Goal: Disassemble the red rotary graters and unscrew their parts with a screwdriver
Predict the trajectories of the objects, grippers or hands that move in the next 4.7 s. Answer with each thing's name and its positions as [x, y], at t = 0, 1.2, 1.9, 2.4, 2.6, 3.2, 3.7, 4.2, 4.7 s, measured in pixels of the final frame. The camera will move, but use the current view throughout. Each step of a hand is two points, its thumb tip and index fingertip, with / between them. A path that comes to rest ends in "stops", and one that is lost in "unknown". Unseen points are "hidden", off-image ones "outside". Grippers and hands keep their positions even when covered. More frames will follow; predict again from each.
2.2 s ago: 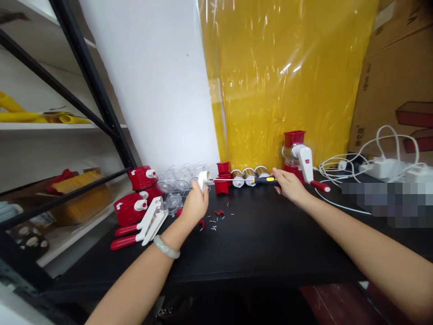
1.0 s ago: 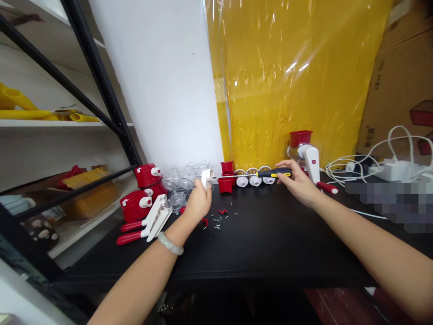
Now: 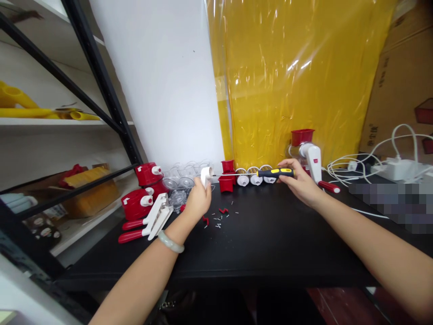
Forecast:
black and yellow screwdriver: [262, 173] [264, 176] [264, 174] [264, 174] [264, 177] [264, 179] [265, 177] [268, 180] [271, 172]
white crank arm with red grip: [206, 178] [207, 178] [207, 178] [207, 177] [206, 177] [207, 177] [207, 176] [215, 183] [210, 179]
right hand: [279, 174]/[281, 166] [281, 167]/[276, 172] [278, 176]/[282, 161] [276, 177]/[278, 167] [277, 170]/[273, 175] [272, 177]/[272, 178] [274, 177]/[274, 176] [276, 178]/[277, 177] [281, 172]/[281, 171]

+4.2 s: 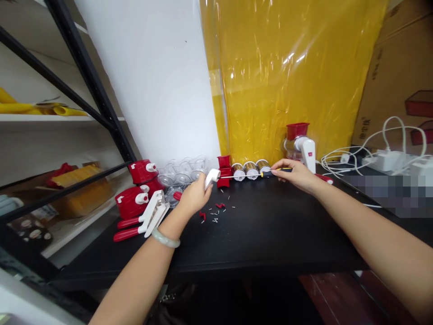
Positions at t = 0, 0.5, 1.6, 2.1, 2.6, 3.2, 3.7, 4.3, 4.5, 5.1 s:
black and yellow screwdriver: [263, 174] [266, 166] [257, 172] [257, 172] [259, 174] [260, 170] [258, 168] [257, 167] [261, 169] [252, 167]
white crank arm with red grip: [210, 179] [205, 174] [199, 172] [199, 170] [203, 171] [204, 172] [204, 174] [205, 174] [209, 175] [202, 174]
left hand: [212, 186]/[207, 182] [212, 180]/[208, 178] [207, 176]/[204, 173] [205, 176]/[201, 176] [207, 179]/[203, 178] [208, 179]/[205, 179] [209, 180]/[206, 180] [211, 179]/[207, 179] [214, 182]/[211, 181] [206, 182]/[204, 179]
right hand: [271, 172]/[272, 171] [276, 165]/[276, 165] [269, 172]/[265, 170] [268, 176]/[266, 169] [273, 164]/[277, 180] [278, 161]/[276, 173] [282, 158]/[275, 165] [282, 166]/[280, 155] [285, 161]/[281, 164] [263, 152]/[265, 166]

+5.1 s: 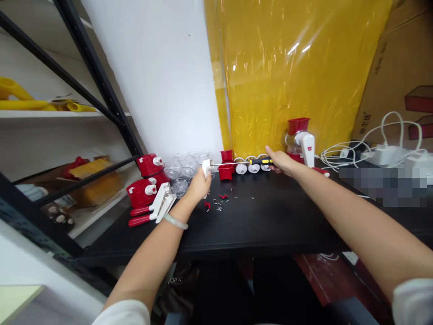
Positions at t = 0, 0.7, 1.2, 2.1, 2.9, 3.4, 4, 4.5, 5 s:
right hand: [264, 147]/[265, 161] [263, 157]/[267, 166] [265, 161]/[269, 156] [269, 149]/[269, 161] [267, 153]/[270, 160] [268, 151]/[274, 159] [270, 150]/[273, 153] [272, 147]/[274, 152] [270, 149]/[271, 155]

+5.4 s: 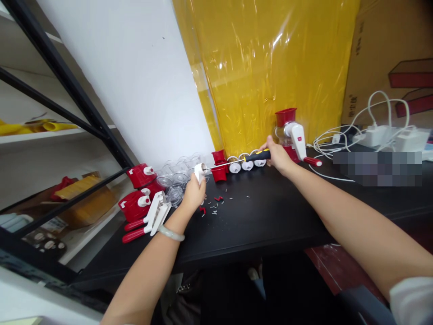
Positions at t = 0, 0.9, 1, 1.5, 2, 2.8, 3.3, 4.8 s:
black and yellow screwdriver: [246, 159] [246, 160] [246, 161] [247, 161] [248, 162] [249, 169] [249, 170] [250, 177]
white crank arm with red grip: [199, 172] [198, 172] [198, 172] [200, 172] [202, 173] [208, 177] [212, 181] [208, 178]
left hand: [205, 179]/[202, 178] [203, 179]/[201, 177] [203, 178]/[200, 177] [205, 178]/[202, 178] [207, 179]/[205, 179] [216, 186]/[212, 175] [219, 193]/[216, 179] [211, 179]/[211, 174]
right hand: [264, 138]/[262, 150] [260, 144]/[261, 152] [256, 147]/[260, 156] [257, 149]/[263, 155] [257, 152]/[263, 152] [259, 157]/[261, 155] [259, 158]/[259, 156] [260, 178]/[260, 174]

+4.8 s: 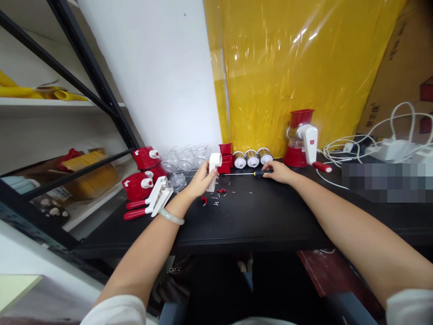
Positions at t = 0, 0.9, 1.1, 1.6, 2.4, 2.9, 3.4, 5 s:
white crank arm with red grip: [214, 168] [208, 163] [213, 164] [197, 158] [206, 162] [165, 156] [156, 154] [197, 172]
flat white crank cover: hidden hidden hidden [237, 167] [220, 171] [199, 174] [167, 198] [159, 201]
left hand: [217, 169]/[217, 165] [210, 168]/[210, 159] [214, 169]/[214, 161] [198, 160]/[201, 158] [216, 172]/[210, 160] [169, 147]/[173, 151] [159, 151]/[155, 154] [191, 157]/[200, 175]
right hand: [264, 176]/[264, 171] [209, 156]/[213, 165] [213, 157]/[215, 163] [240, 155]/[246, 162] [221, 154]/[221, 157] [199, 163]/[200, 163] [163, 188]/[163, 187] [214, 176]/[211, 174]

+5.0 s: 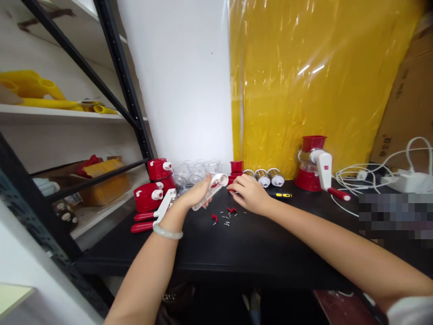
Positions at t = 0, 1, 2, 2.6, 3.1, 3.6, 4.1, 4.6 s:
white crank arm with red grip: [212, 188] [232, 201] [235, 193] [240, 196] [240, 197] [239, 200] stops
left hand: [209, 172]/[214, 190] [239, 197]/[234, 202] [236, 191]/[232, 200] [237, 193]/[234, 203] [239, 193]/[238, 200] [238, 192]/[238, 200] [239, 195]/[239, 199] [240, 195]/[239, 200]
right hand: [230, 193]/[226, 191] [235, 203]/[234, 205] [241, 196]/[238, 187] [238, 199]/[238, 189] [239, 200]/[239, 191] [238, 201]/[239, 194] stops

